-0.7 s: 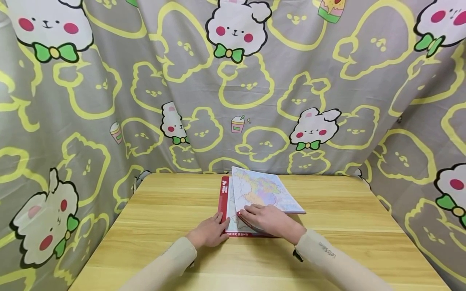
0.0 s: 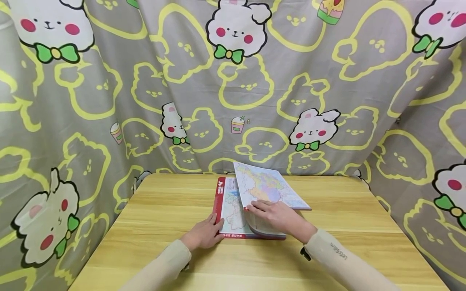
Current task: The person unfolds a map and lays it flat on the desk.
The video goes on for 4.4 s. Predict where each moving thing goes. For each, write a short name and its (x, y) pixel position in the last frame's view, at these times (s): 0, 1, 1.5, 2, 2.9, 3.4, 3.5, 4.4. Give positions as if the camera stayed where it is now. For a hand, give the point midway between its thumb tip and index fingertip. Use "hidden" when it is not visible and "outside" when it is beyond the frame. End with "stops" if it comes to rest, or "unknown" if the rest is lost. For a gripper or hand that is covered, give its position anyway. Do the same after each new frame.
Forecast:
left hand: (224, 231) (211, 230) (204, 228) (199, 228) (187, 226) (183, 226) (182, 226) (174, 226)
right hand: (256, 212) (266, 207) (274, 206) (280, 204) (293, 207) (300, 210) (301, 211) (305, 221)

